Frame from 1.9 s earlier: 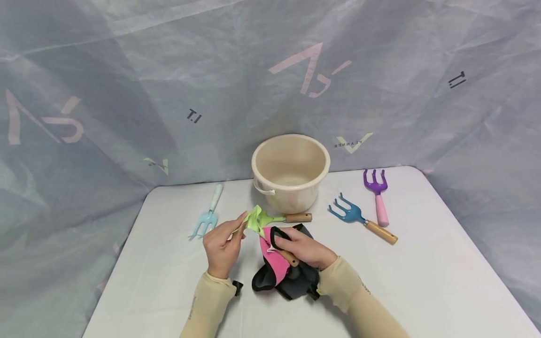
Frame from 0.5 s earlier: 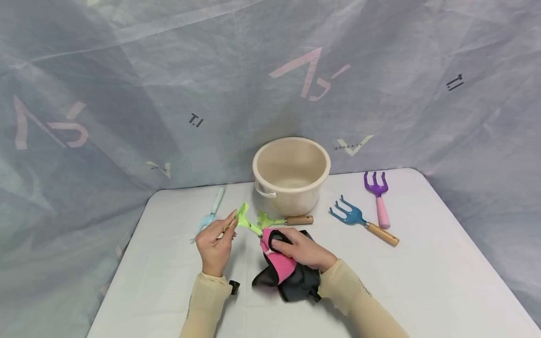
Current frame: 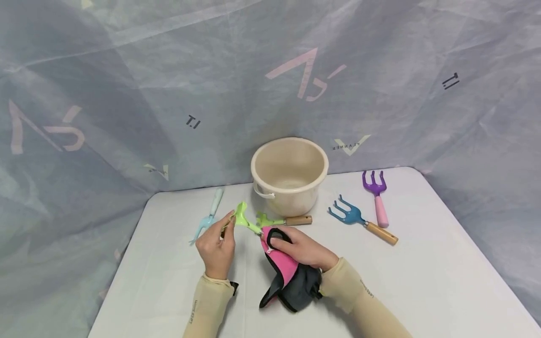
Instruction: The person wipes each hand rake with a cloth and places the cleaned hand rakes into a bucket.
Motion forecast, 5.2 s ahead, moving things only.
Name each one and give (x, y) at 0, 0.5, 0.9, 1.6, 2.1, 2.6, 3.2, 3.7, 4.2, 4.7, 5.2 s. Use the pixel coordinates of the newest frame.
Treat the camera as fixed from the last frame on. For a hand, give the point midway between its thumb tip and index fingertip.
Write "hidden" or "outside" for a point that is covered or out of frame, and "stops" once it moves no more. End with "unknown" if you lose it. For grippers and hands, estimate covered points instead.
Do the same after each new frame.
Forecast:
green hand rake with wooden handle: (260, 231) (255, 227) (254, 227) (259, 226) (269, 221) (274, 230) (268, 221) (277, 232) (284, 233) (285, 227) (282, 222)
pink and dark gray cloth: (289, 272) (283, 269) (282, 268) (283, 266) (290, 265) (295, 273) (293, 261) (295, 251) (297, 249) stops
left hand: (232, 215) (227, 215) (233, 221) (239, 222) (242, 221) (244, 231) (243, 221) (263, 237) (268, 241) (266, 238) (259, 233)
right hand: (268, 241) (266, 236) (266, 232) (282, 224) (299, 211) (286, 221) (300, 216) (302, 220) (313, 214) (317, 207) (315, 203)

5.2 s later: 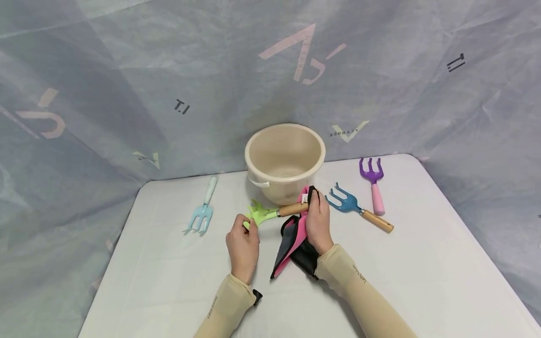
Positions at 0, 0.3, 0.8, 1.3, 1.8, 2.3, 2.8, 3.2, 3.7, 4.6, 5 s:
green hand rake with wooden handle: (277, 213) (277, 212) (275, 211) (255, 213) (254, 209) (253, 203) (264, 165) (281, 148) (282, 165) (276, 171) (272, 171)
pink and dark gray cloth: (295, 241) (295, 242) (295, 248) (300, 260) (300, 252) stops
left hand: (253, 224) (251, 222) (250, 218) (227, 210) (225, 209) (225, 206) (235, 167) (255, 144) (264, 147) (278, 154) (274, 142)
right hand: (311, 193) (309, 195) (302, 199) (285, 209) (294, 195) (300, 198) stops

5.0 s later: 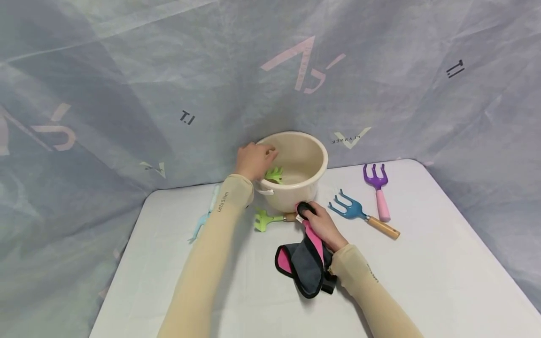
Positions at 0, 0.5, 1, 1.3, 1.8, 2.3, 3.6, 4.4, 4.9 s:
pink and dark gray cloth: (305, 258) (305, 259) (305, 260) (305, 259) (305, 259) (303, 255) (293, 239) (294, 250) (295, 249)
light blue hand rake: (207, 214) (207, 214) (207, 214) (210, 214) (214, 213) (201, 206) (254, 216) (271, 223) (272, 223)
left hand: (277, 149) (228, 151) (209, 201) (212, 208) (206, 214) (198, 214) (258, 229) (276, 237) (278, 237)
right hand: (302, 208) (302, 208) (301, 208) (301, 210) (301, 210) (298, 203) (292, 205) (285, 211) (287, 208)

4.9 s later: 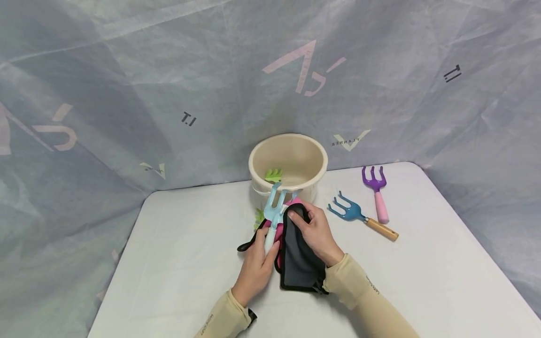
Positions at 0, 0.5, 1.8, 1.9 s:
pink and dark gray cloth: (295, 250) (297, 247) (303, 240) hidden
light blue hand rake: (274, 223) (276, 226) (283, 231) hidden
left hand: (278, 237) (281, 240) (286, 246) unknown
right hand: (287, 209) (294, 206) (320, 192) unknown

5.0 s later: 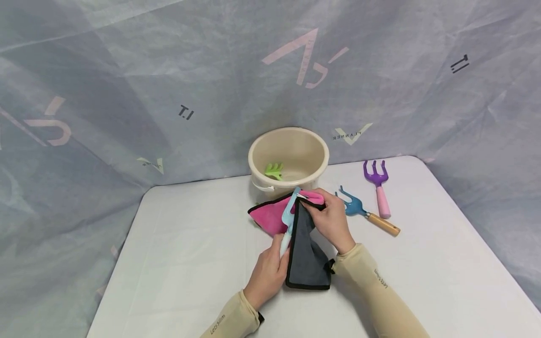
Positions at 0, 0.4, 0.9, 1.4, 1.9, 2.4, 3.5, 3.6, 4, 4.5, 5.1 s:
pink and dark gray cloth: (302, 240) (302, 240) (307, 232) (313, 223) (309, 223) (295, 234) (297, 238) (297, 238) (301, 236) (304, 235) (310, 235)
light blue hand rake: (289, 228) (289, 229) (288, 231) (285, 228) (277, 224) (272, 222) (280, 220) (281, 220) (284, 222) (286, 224) (290, 226)
left hand: (290, 245) (290, 246) (290, 245) (288, 243) (278, 239) (277, 236) (279, 234) (279, 235) (283, 236) stops

